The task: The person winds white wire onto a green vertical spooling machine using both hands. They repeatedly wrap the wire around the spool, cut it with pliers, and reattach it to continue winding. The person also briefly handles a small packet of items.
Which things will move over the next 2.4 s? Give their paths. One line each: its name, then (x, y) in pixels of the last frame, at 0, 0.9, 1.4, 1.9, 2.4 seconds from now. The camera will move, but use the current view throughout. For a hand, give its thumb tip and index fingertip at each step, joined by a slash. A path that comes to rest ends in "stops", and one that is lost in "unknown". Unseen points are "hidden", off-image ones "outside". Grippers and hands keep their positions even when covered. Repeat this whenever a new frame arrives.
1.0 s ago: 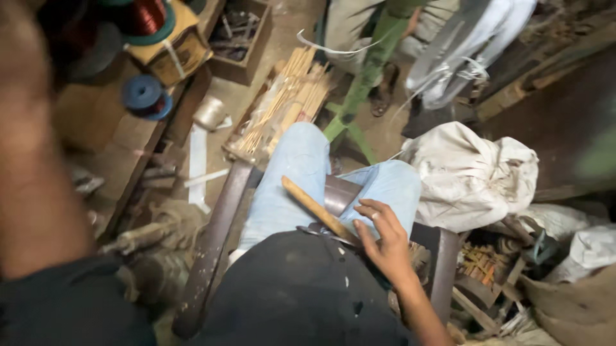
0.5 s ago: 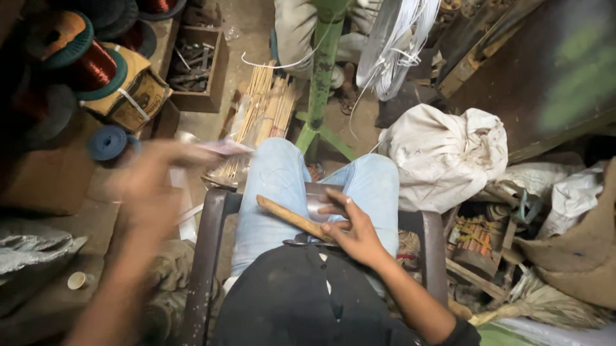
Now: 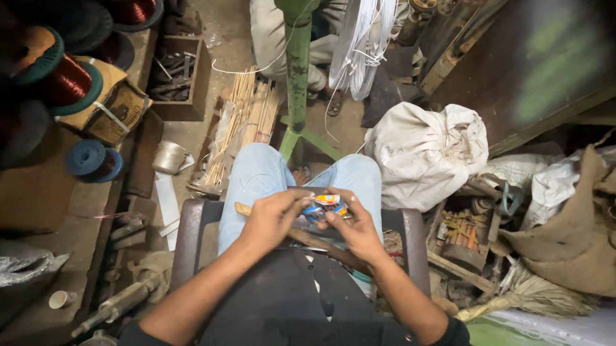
left hand: (302, 205)/(307, 196) (309, 224)/(311, 209) (308, 235)/(326, 220) (324, 228)/(327, 201) (367, 217)/(363, 204)
right hand: (331, 212)/(329, 192) (332, 210)/(329, 197) (348, 205)/(335, 200) (352, 207)/(344, 203) (347, 212)/(338, 200)

